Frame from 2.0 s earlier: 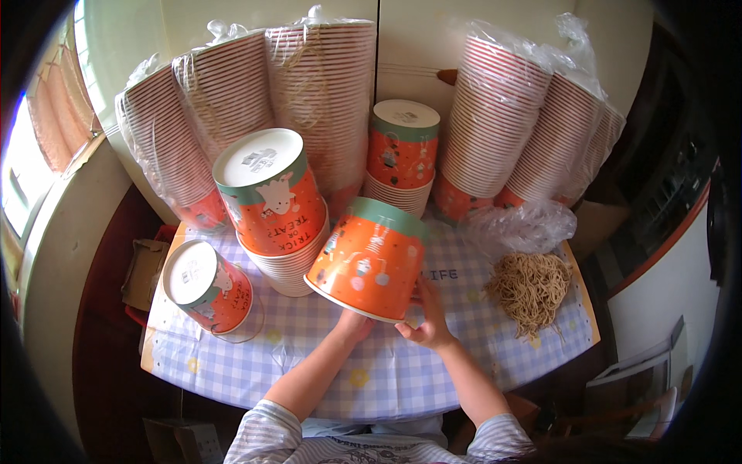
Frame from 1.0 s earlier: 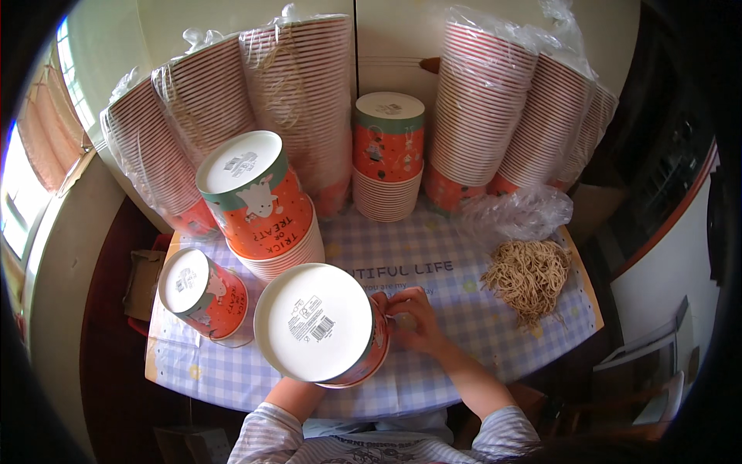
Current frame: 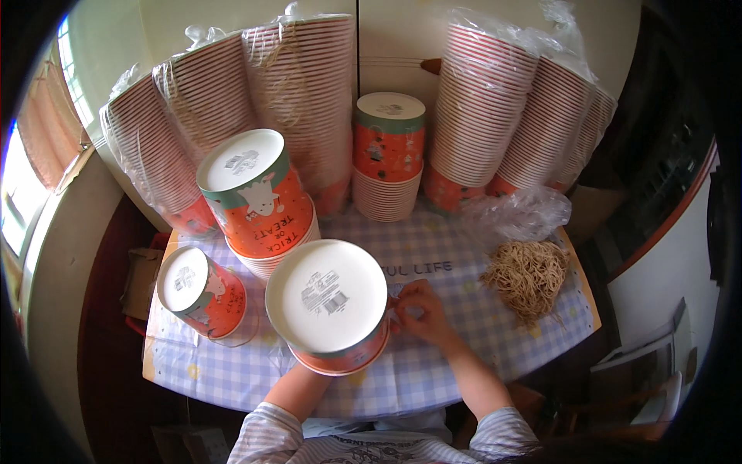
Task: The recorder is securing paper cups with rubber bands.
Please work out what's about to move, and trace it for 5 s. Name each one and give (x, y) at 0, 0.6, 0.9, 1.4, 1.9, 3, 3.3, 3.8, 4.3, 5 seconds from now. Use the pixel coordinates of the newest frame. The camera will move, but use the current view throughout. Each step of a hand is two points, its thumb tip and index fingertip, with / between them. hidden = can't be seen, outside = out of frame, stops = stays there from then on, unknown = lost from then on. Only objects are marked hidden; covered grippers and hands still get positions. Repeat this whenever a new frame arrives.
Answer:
orange Halloween paper bucket: (345, 292) (367, 258) (386, 247) (405, 254) (394, 242) (395, 244) (406, 247) stops
tan piece of string: hidden hidden hidden hidden (489, 272) (397, 296) stops
right hand: (398, 314)/(398, 308) (416, 310)/(412, 304) (480, 272)/(477, 262) (486, 287)/(483, 284) (469, 277)/(469, 275) (402, 297)/(406, 295) (403, 297)/(409, 294) (407, 295)/(411, 293) (406, 295)/(411, 294) (401, 302)/(407, 295)

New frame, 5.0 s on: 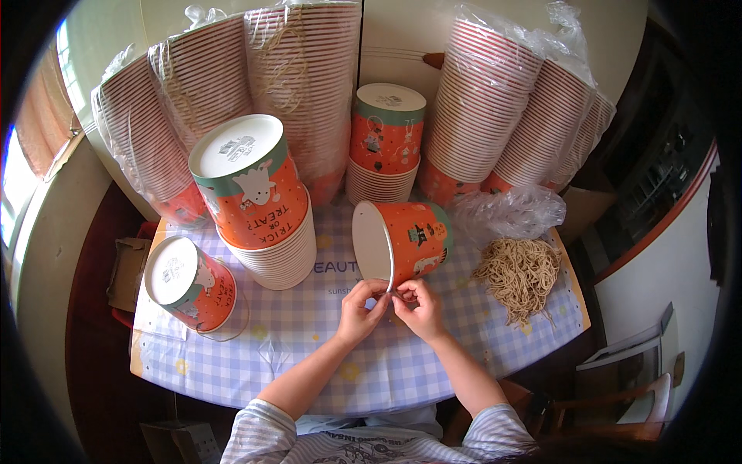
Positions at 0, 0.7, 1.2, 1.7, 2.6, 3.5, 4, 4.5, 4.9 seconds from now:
orange Halloween paper bucket: (401, 241) (401, 242) (402, 244) (399, 245) (369, 245) (365, 254) (334, 282) stops
tan piece of string: (393, 295) (394, 294) (396, 295) (397, 295) (390, 300) (411, 271) (386, 279) (387, 277) (398, 278)
left hand: (388, 294)/(388, 285) (388, 295)/(389, 284) (390, 297)/(390, 285) (386, 294)/(392, 284) (379, 291)/(379, 289) (403, 278)/(401, 271) (382, 281)/(376, 276) (381, 275)/(386, 278) (388, 276)/(384, 266)
right hand: (394, 297)/(401, 290) (398, 293)/(404, 290) (400, 292)/(406, 289) (399, 293)/(407, 290) (393, 301)/(400, 289) (415, 254)/(421, 266) (383, 276)/(392, 291) (375, 288)/(387, 296) (402, 295)/(406, 275)

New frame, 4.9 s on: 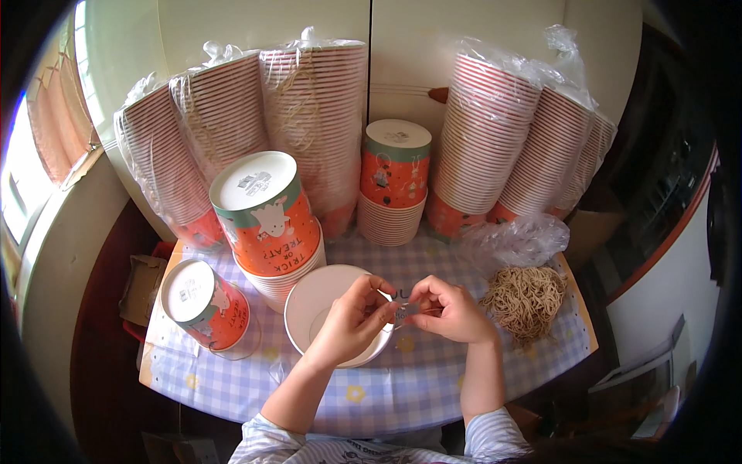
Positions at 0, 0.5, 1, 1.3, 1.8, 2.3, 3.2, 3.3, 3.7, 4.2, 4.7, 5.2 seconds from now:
tan piece of string: (401, 306) (399, 308) (404, 307) (401, 304) (403, 309) (405, 309) (403, 310) (403, 310) (405, 308) (417, 322) (412, 313) (399, 308)
left hand: (391, 304)/(388, 295) (395, 309)/(386, 299) (398, 312)/(395, 306) (393, 310)/(390, 303) (394, 310)/(391, 304) (400, 311)/(394, 305) (398, 308)/(395, 304) (399, 308)/(395, 304) (400, 312)/(397, 306) (403, 319)/(404, 312) (408, 330)/(412, 331) (393, 309)/(400, 310)
right hand: (404, 322)/(409, 304) (402, 314)/(401, 302) (404, 304)/(411, 301) (403, 309)/(407, 295) (406, 306)/(408, 299) (408, 300)/(413, 303) (404, 309)/(405, 298) (405, 308)/(408, 298) (405, 301)/(412, 297) (428, 320)/(436, 299) (418, 297)/(423, 292) (402, 323)/(400, 313)

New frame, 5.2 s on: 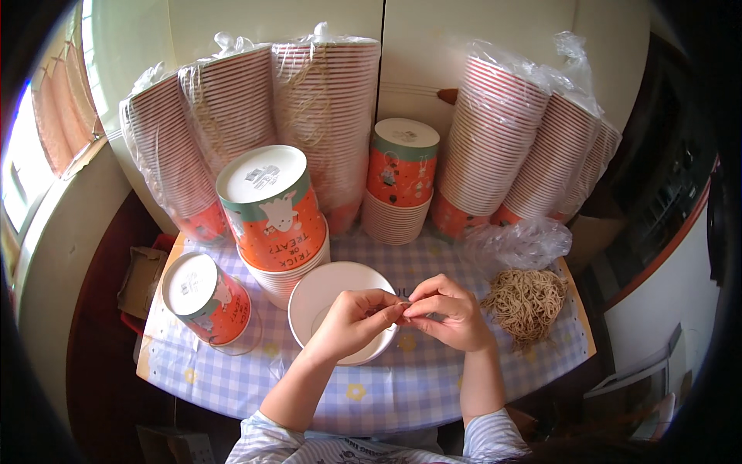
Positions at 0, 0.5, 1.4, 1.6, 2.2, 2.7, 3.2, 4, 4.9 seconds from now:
left hand: (400, 308)/(406, 309) (399, 305)/(401, 309) (389, 313)/(384, 301) (386, 310)/(380, 296) (385, 316)/(385, 310) (384, 313)/(386, 309) (388, 310)/(390, 303) (386, 312)/(385, 306) (393, 312)/(397, 315)
right hand: (408, 322)/(407, 311) (411, 313)/(415, 306) (389, 320)/(400, 297) (387, 317)/(397, 298) (394, 307)/(407, 291) (398, 306)/(407, 290) (399, 308)/(406, 291) (400, 308)/(404, 292) (403, 329)/(403, 313)

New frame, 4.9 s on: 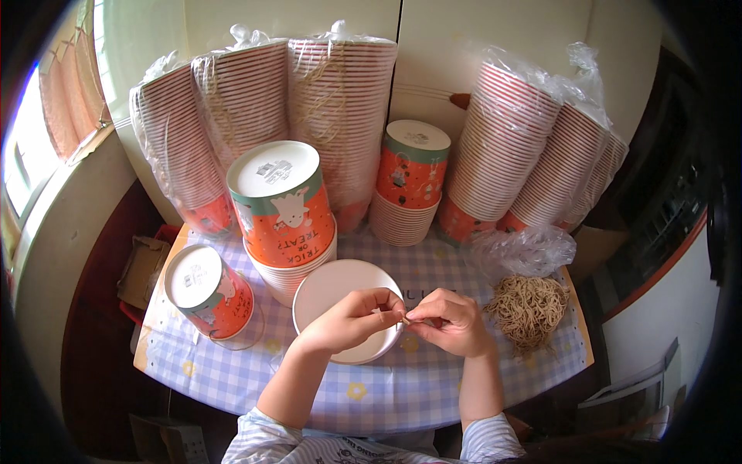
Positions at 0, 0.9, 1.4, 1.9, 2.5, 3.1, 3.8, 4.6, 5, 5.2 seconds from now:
orange Halloween paper bucket: (348, 310) (350, 311) (348, 311) (350, 312) (349, 310) (347, 309) (349, 308) (395, 278) (395, 261) (393, 262)
tan piece of string: (406, 319) (409, 312) (400, 313) (404, 317) (406, 308) (403, 306) (405, 310) (439, 301) (425, 302) (431, 311)
left hand: (400, 312)/(403, 315) (407, 325)/(405, 314) (396, 306)/(393, 308) (396, 314)/(393, 312) (398, 315)/(398, 306) (394, 303)/(394, 298) (394, 304)/(393, 301) (378, 317)/(379, 315) (389, 303)/(395, 291) (419, 322)/(427, 304)
right hand: (409, 330)/(410, 313) (414, 307)/(418, 302) (407, 311)/(409, 305) (409, 308)/(410, 302) (409, 307)/(411, 301) (407, 309)/(412, 306) (410, 312)/(414, 313) (459, 285)/(459, 288) (444, 307)/(448, 294) (437, 321)/(441, 304)

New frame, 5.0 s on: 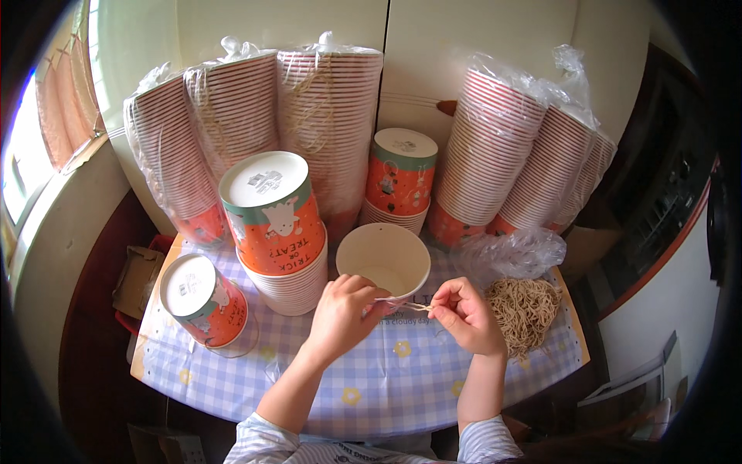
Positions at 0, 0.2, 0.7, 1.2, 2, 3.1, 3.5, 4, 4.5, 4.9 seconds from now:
orange Halloween paper bucket: (384, 267) (381, 269) (381, 269) (381, 269) (381, 269) (387, 276) (391, 287) (399, 276) stops
tan piece of string: (414, 306) (420, 315) (410, 328) (383, 323) (373, 336) (365, 354) (359, 368) (376, 336) (377, 338) (381, 328)
left hand: (378, 309)/(384, 297) (408, 326)/(415, 308) (402, 335)/(405, 324) (370, 331)/(366, 327) (365, 360)/(369, 358) (361, 362)/(362, 360) (358, 360)/(361, 359) (359, 352)/(365, 348) (366, 356)/(372, 358) (370, 353)/(375, 360)
right hand: (433, 311)/(436, 298) (426, 324)/(429, 307) (415, 337)/(420, 324) (376, 357)/(379, 355) (367, 367)/(379, 364) (351, 407)/(359, 402) (356, 428)/(355, 424) (354, 418)/(353, 414) (366, 386)/(371, 378) (376, 339)/(372, 336)

